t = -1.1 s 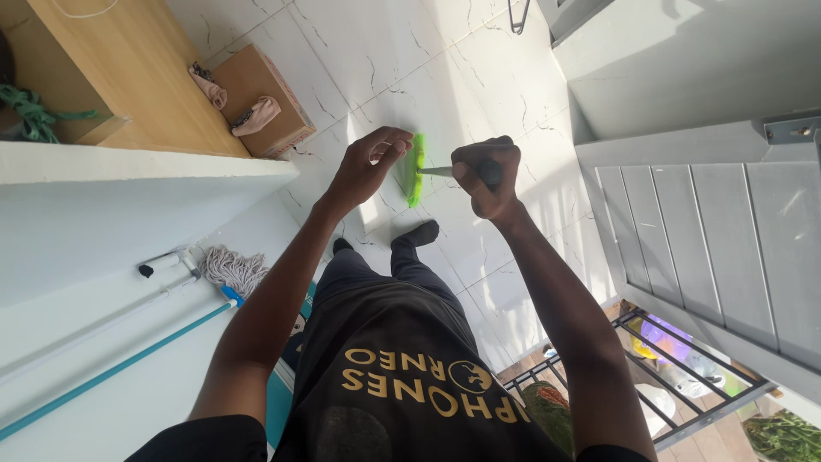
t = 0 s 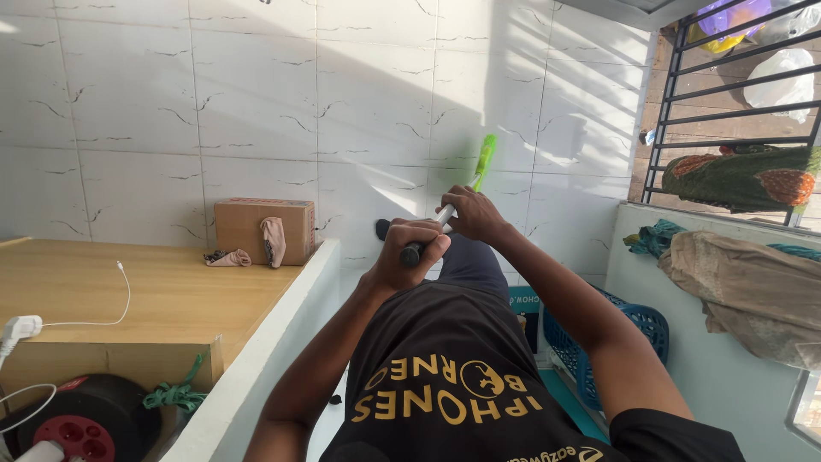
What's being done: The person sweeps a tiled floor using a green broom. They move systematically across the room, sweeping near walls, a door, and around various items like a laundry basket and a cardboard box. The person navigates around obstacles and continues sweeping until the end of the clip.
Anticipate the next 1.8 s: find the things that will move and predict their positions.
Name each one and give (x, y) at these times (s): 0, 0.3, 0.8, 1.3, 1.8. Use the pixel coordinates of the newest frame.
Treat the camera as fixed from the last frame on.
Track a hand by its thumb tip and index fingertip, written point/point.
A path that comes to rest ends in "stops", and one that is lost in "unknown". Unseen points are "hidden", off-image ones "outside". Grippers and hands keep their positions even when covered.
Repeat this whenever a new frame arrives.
green broom: (478, 177) (477, 201) (411, 179) (576, 155) (515, 132)
left hand: (445, 240)/(429, 257) (430, 225)/(419, 248) (420, 223)/(399, 243) (561, 212)/(540, 234) (624, 195)/(596, 220)
right hand: (441, 217)/(445, 208) (431, 219)/(437, 221) (371, 205)/(379, 206) (515, 198)/(513, 189) (462, 174)/(466, 180)

